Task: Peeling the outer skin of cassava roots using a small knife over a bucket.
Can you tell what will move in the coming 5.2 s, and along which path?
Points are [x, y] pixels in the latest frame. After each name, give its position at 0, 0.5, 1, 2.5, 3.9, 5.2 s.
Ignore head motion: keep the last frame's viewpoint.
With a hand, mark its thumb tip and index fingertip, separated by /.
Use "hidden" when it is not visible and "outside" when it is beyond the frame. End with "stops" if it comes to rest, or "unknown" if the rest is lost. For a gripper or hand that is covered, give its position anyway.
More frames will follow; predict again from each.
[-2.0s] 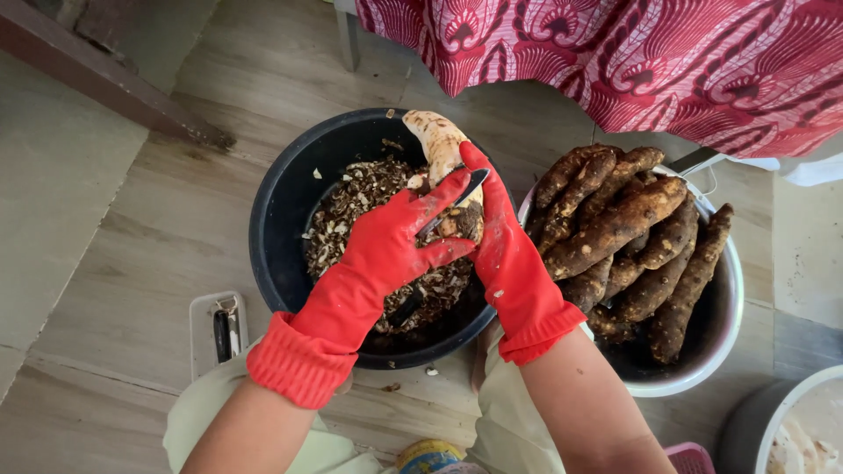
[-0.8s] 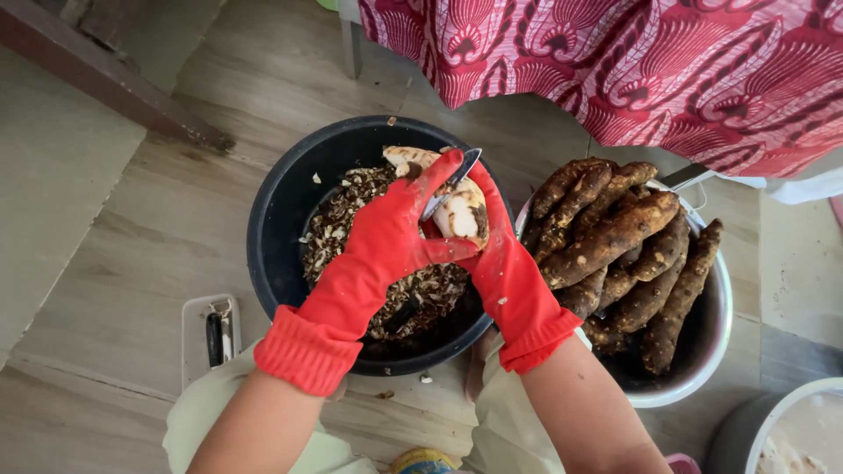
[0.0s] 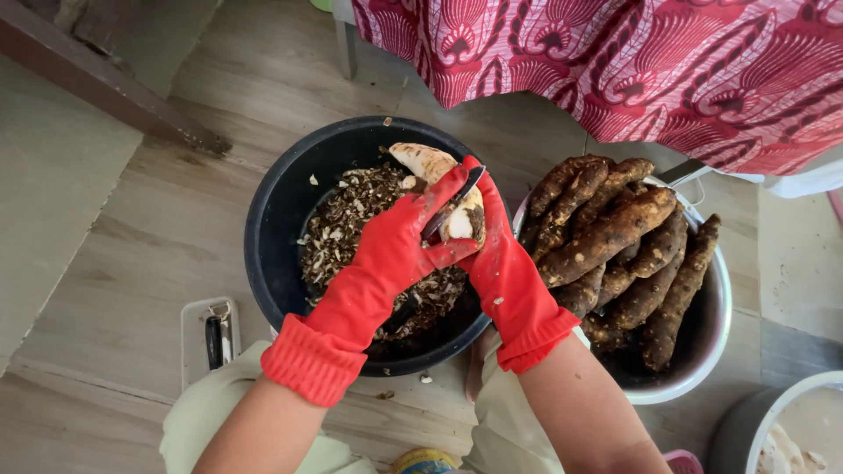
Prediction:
peeled cassava root: [441, 178] [442, 198] [443, 188] [450, 185] [476, 165] [466, 167]
small yellow-handled knife: [436, 220] [423, 213] [424, 209] [400, 200] [415, 211] [426, 235]
left hand: [480, 248]/[465, 161] [470, 259]/[448, 161] [463, 262]/[442, 154] [409, 196]/[407, 155] [425, 209]/[436, 170] [456, 245]/[446, 184]
right hand: [476, 161]/[426, 183] [464, 162]/[423, 187] [466, 162]/[432, 185] [470, 166]/[442, 179] [487, 146]/[440, 167] [463, 162]/[449, 167]

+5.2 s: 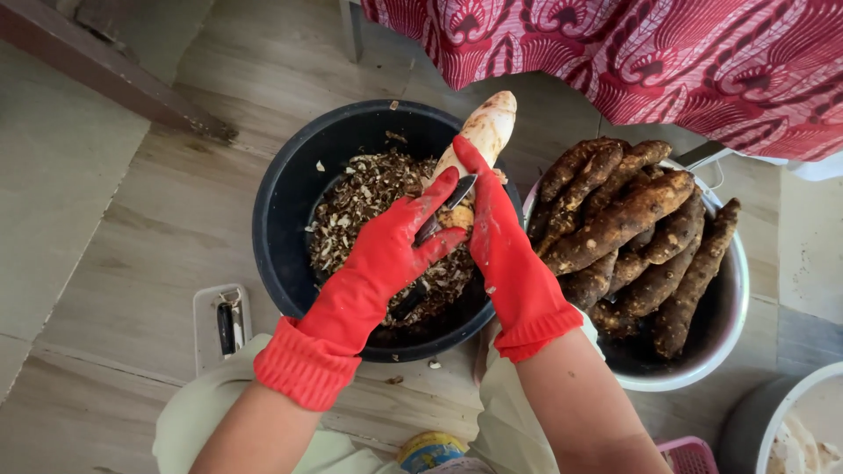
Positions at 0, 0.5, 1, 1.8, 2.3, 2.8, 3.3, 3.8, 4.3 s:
peeled cassava root: [472, 155] [466, 157] [473, 140] [522, 95] [513, 100] [484, 115] [477, 122] [475, 123] [481, 113]
small yellow-handled knife: [429, 226] [419, 220] [431, 213] [432, 232] [432, 224] [454, 201] [455, 198] [441, 208] [438, 207]
left hand: [461, 237]/[450, 174] [450, 226]/[449, 168] [468, 246]/[449, 159] [473, 247]/[459, 167] [465, 227]/[467, 172] [452, 200]/[478, 158] [450, 203]/[468, 158] [484, 254]/[468, 158] [475, 250]/[460, 158]
right hand: [468, 151]/[454, 155] [466, 139]/[436, 155] [466, 141]/[475, 132] [527, 129]/[463, 135] [504, 117]/[448, 135] [476, 152]/[467, 123] [475, 134]/[456, 132] [469, 123]/[442, 139] [475, 121]/[483, 120]

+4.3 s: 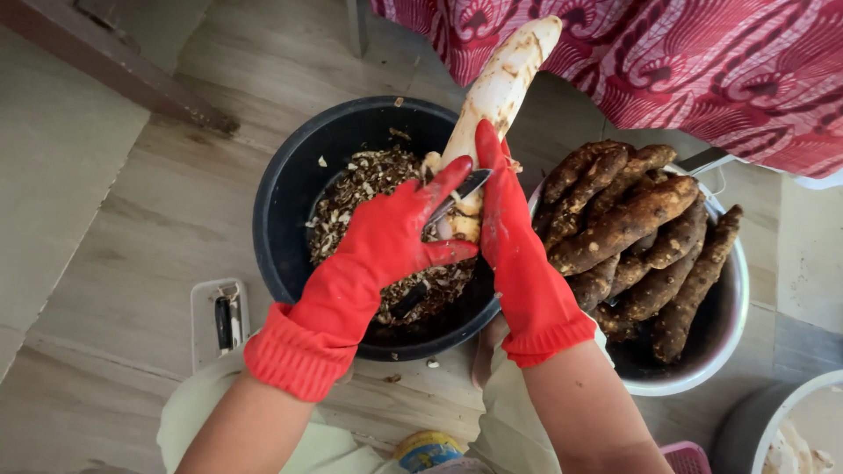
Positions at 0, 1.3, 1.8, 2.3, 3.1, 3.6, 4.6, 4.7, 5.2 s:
peeled cassava root: [487, 116] [494, 130] [504, 108] [503, 109] [521, 103] [515, 107] [512, 110] [508, 121] [509, 139]
small yellow-handled knife: [441, 209] [416, 226] [436, 240] [438, 224] [441, 232] [436, 228] [397, 233] [398, 229] [401, 221]
left hand: [477, 254]/[464, 161] [437, 228]/[436, 202] [430, 258]/[435, 218] [453, 228]/[451, 209] [436, 250]/[440, 214] [426, 237]/[432, 215] [415, 231]/[432, 194] [425, 224]/[434, 187] [432, 209]/[436, 181]
right hand: [482, 124]/[488, 122] [505, 128]/[460, 147] [496, 136]/[473, 132] [495, 136]/[489, 124] [496, 135]/[521, 117] [496, 135]/[520, 117] [496, 132]/[496, 125] [501, 136]/[487, 138] [514, 140]/[477, 149]

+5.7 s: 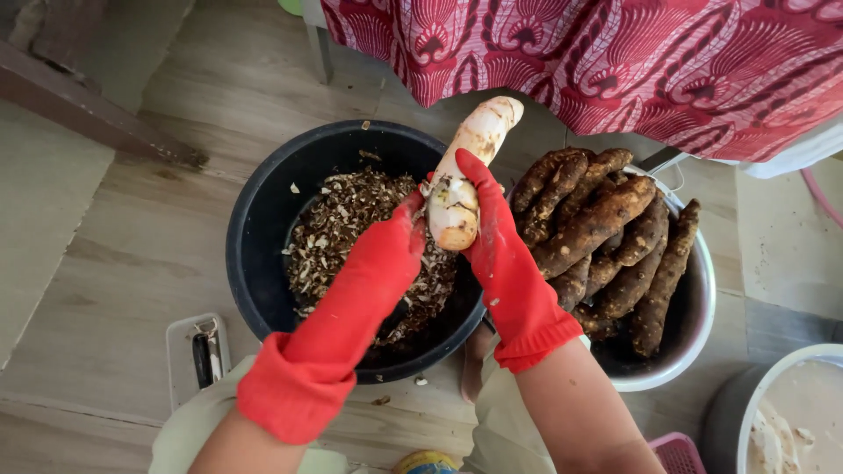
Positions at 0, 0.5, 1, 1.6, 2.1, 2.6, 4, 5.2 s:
peeled cassava root: [466, 165] [458, 167] [483, 113] [450, 137] [470, 124] [452, 120] [474, 122] [472, 152]
small yellow-handled knife: [414, 220] [416, 205] [424, 266] [425, 268] [420, 271] [421, 266] [401, 259] [412, 249]
left hand: [416, 229]/[413, 199] [412, 229]/[410, 191] [435, 277]/[442, 216] [453, 275]/[445, 225] [450, 279]/[437, 209] [448, 273]/[443, 204] [431, 263]/[430, 194] [443, 247]/[449, 191]
right hand: [467, 164]/[437, 163] [461, 156]/[429, 160] [491, 143]/[451, 155] [459, 164]/[416, 178] [465, 143]/[453, 142] [446, 151]/[457, 133] [483, 139]/[431, 165] [501, 137]/[436, 137]

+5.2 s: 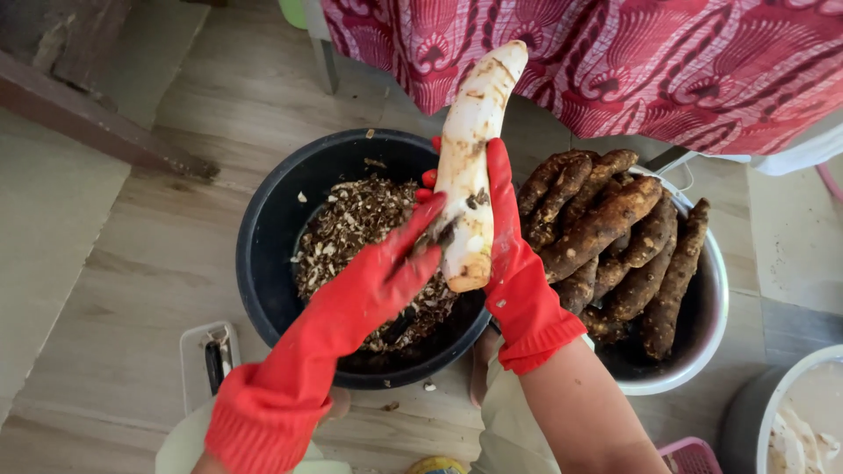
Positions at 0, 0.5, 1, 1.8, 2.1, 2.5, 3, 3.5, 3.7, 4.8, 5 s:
peeled cassava root: [468, 158] [477, 143] [474, 125] [473, 127] [453, 136] [452, 149] [469, 144] [447, 140] [457, 138] [418, 248] [420, 245]
small yellow-handled knife: [408, 254] [412, 228] [409, 260] [396, 248] [400, 253] [407, 254] [395, 281] [386, 218] [371, 281] [346, 236] [377, 256]
left hand: [438, 252]/[445, 197] [425, 233]/[430, 203] [421, 262]/[434, 228] [399, 249]/[422, 229] [413, 255]/[413, 223] [422, 255]/[424, 211] [404, 203]/[428, 245] [419, 210]/[397, 184] [381, 210]/[375, 223] [373, 233]/[367, 208] [391, 258]/[386, 222]
right hand: [495, 143]/[432, 145] [506, 146]/[436, 165] [466, 157]/[466, 143] [476, 146]/[452, 153] [445, 163]/[454, 143] [448, 149]/[444, 156] [473, 149]/[440, 157] [444, 162]/[444, 150] [478, 153]/[433, 161] [426, 216]/[401, 216] [425, 209]/[392, 214]

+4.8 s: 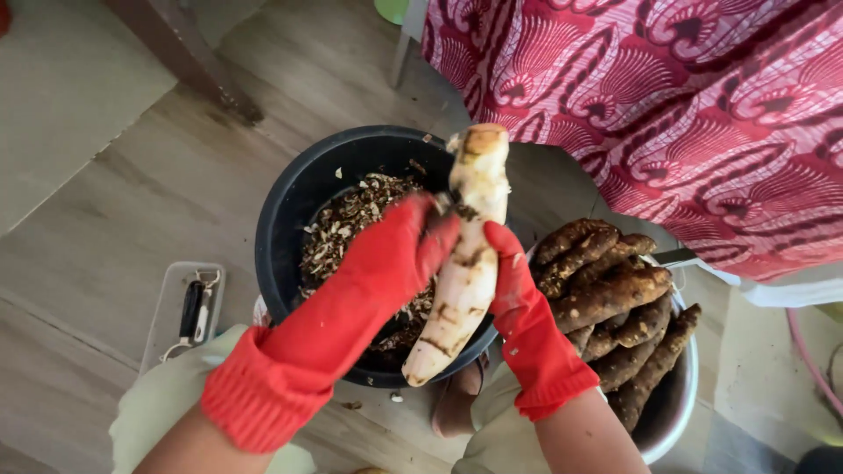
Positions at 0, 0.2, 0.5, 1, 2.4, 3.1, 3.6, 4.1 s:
peeled cassava root: [468, 257] [480, 254] [499, 247] [511, 242] [496, 269] [500, 270] [499, 286] [486, 299]
small yellow-handled knife: [428, 221] [446, 250] [455, 253] [465, 252] [438, 236] [451, 226] [448, 206] [427, 181]
left hand: [462, 226]/[452, 202] [465, 256]/[461, 222] [475, 258]/[477, 218] [484, 259]/[494, 225] [474, 238]/[477, 198] [479, 229]/[479, 186] [474, 217]/[468, 144] [458, 179]/[453, 146]
right hand: [488, 229]/[459, 222] [499, 223]/[461, 216] [532, 220]/[484, 213] [540, 218]/[500, 212] [543, 233]/[499, 201] [550, 215]/[488, 211] [543, 218]/[475, 234] [509, 228]/[452, 265]

